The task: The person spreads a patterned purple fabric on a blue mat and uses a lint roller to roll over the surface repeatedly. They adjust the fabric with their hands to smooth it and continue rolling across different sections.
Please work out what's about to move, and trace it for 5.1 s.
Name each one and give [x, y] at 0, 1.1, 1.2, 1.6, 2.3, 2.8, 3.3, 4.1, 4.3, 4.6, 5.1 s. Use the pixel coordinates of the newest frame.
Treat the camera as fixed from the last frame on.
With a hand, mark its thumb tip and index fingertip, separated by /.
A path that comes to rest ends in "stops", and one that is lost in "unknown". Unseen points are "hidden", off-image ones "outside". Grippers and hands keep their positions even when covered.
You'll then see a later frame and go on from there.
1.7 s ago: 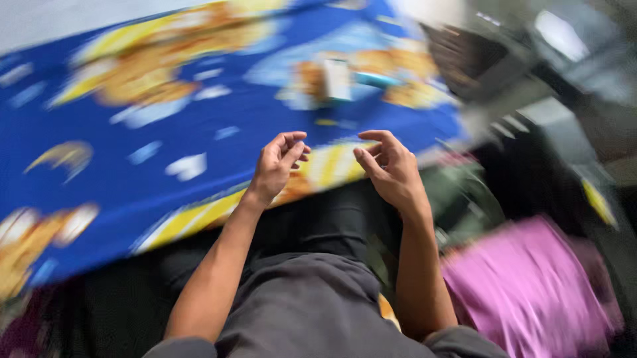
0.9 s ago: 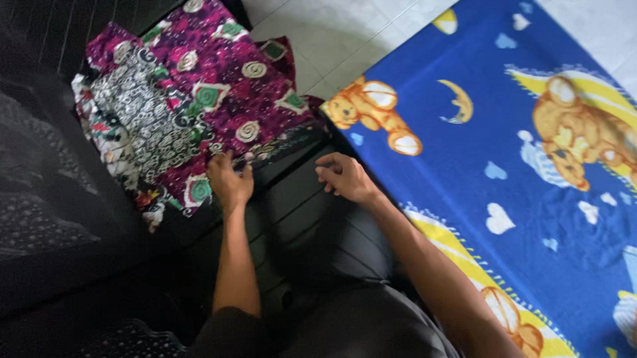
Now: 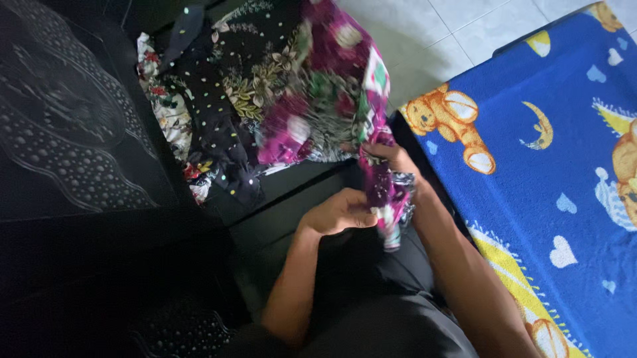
purple patterned dress: [333, 99] [465, 99] [509, 121] [622, 207] outside outside outside [634, 221] [598, 194] [570, 184] [557, 242]
blue-handled lint roller: outside outside outside outside outside outside outside [592, 352] [601, 330] [626, 343] outside
left hand: [373, 220]/[381, 217] outside outside outside [635, 341]/outside outside outside [570, 290]/[584, 273] [519, 259]/[565, 248] [466, 163]/[479, 156] [492, 168]/[494, 157]
right hand: [363, 144]/[347, 142] [497, 201]/[475, 179] [542, 228]/[500, 204] outside/[625, 350] outside outside outside outside [592, 354]/outside outside outside

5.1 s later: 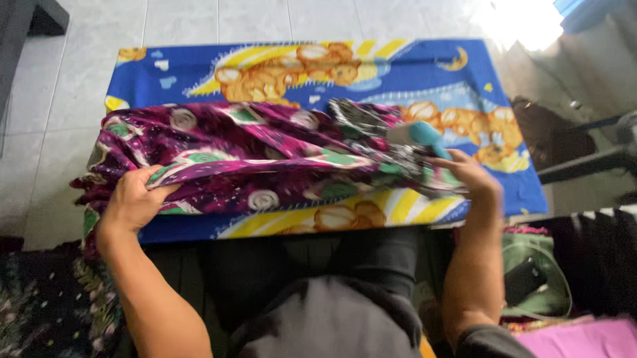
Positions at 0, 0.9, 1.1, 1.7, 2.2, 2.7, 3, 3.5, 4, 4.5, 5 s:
purple patterned dress: [264, 159] [274, 89] [277, 78] [272, 76] [309, 75] [313, 86] [301, 91] [299, 94] [278, 102] [295, 108] [295, 103]
blue-handled lint roller: [423, 139] [499, 36] [478, 61] [499, 116] [509, 128] stops
left hand: [174, 183]/[171, 174] [130, 42]/[86, 18] [213, 76]/[195, 55] [328, 123]/[322, 112] [338, 98]/[331, 98] [297, 133]/[295, 120] [258, 138]/[254, 119] [252, 157]/[257, 142] [205, 158]/[196, 146] [198, 165]/[187, 163] [146, 183]/[109, 183]
right hand: [434, 159]/[433, 156] [477, 47]/[474, 47] [463, 74]/[464, 71] [489, 125]/[501, 128] [442, 118]/[437, 120] [441, 154]/[442, 161] [469, 154]/[476, 155] [309, 149]/[306, 140] [307, 164]/[313, 158] [363, 175]/[367, 168] [254, 193]/[251, 166]

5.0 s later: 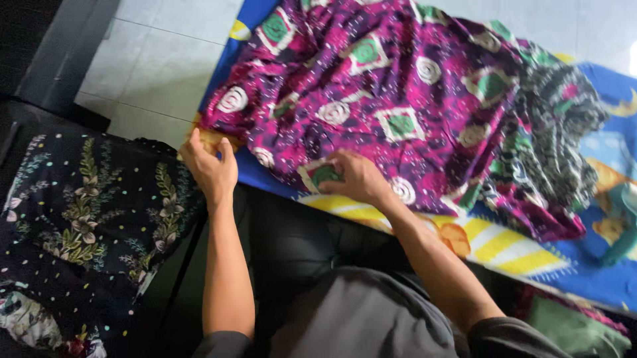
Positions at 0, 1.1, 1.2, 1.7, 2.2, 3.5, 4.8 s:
purple patterned dress: [398, 109] [346, 111] [342, 108] [363, 107] [404, 116] [451, 151] [432, 110]
left hand: [225, 140]/[195, 129] [177, 127]/[180, 138] [187, 132]/[179, 136] [188, 142]/[160, 142] [310, 155]/[298, 133] [475, 255]/[472, 239] [491, 231]/[491, 216]
right hand: [322, 187]/[328, 159] outside outside [282, 198]/[284, 167] [382, 168]/[378, 157] outside [628, 95]/outside

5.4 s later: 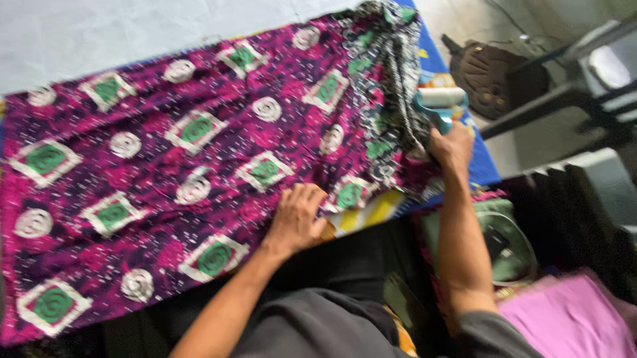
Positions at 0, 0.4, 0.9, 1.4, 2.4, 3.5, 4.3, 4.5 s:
purple patterned dress: [224, 159] [238, 155] [228, 151] [233, 144] [234, 145] [234, 146] [235, 137] [236, 142]
blue-handled lint roller: [442, 107] [527, 112] [496, 112] [475, 65] outside [427, 1] [380, 47] [428, 27]
left hand: [324, 219]/[324, 196] [337, 215]/[342, 196] [341, 211]/[341, 204] [349, 206]/[354, 174] [363, 218]/[362, 163] [347, 197]/[355, 172] [345, 201]/[352, 178] [345, 201]/[353, 178]
right hand: [434, 129]/[446, 129] [498, 124]/[507, 136] [463, 137]/[479, 139] [453, 97]/[471, 90] [402, 36]/[417, 25] [422, 34]/[427, 26] [380, 72]/[386, 73] [414, 44]/[413, 51]

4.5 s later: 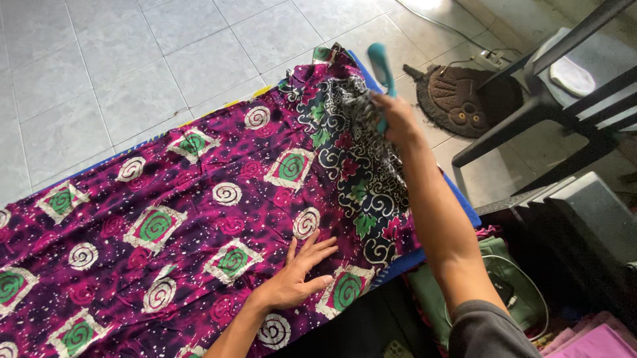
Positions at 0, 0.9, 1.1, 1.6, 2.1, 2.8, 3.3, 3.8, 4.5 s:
purple patterned dress: [209, 229] [210, 226] [213, 227] [207, 228] [205, 232] [206, 233] [227, 233] [213, 240] [208, 243]
blue-handled lint roller: [382, 75] [407, 46] [441, 37] [418, 141] [488, 173] [333, 98] [451, 66] [470, 151] [423, 140]
left hand: [331, 281]/[336, 249] [333, 282]/[339, 250] [337, 285]/[340, 250] [349, 303]/[346, 251] [354, 287]/[351, 281] [264, 250]/[235, 220] [272, 256]/[243, 224] [314, 294]/[303, 253] outside/[70, 350]
right hand: [372, 93]/[373, 98] [387, 71]/[395, 69] [412, 74]/[419, 69] [419, 170]/[429, 162] [493, 205]/[498, 196] [339, 120]/[336, 121] [436, 98]/[433, 96] [464, 182]/[463, 177] [424, 171]/[422, 164]

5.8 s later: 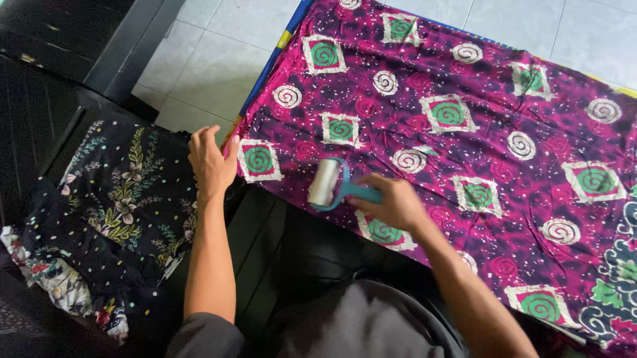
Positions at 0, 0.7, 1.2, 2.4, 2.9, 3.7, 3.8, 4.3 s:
purple patterned dress: [468, 154] [461, 155] [459, 151] [456, 162] stops
blue-handled lint roller: [336, 186] [363, 201] [284, 163] [275, 168] [325, 186] [248, 143] [255, 149] [412, 223]
left hand: [236, 140]/[216, 128] [228, 138]/[226, 136] [225, 139]/[227, 135] [224, 138]/[230, 135] [222, 137]/[231, 134] [224, 136]/[238, 138] stops
right hand: [353, 200]/[358, 179] [384, 218]/[380, 200] [297, 177]/[296, 158] [287, 184]/[287, 162] [346, 205]/[343, 184] [260, 158]/[262, 138] [267, 163]/[268, 140] [431, 245]/[427, 222]

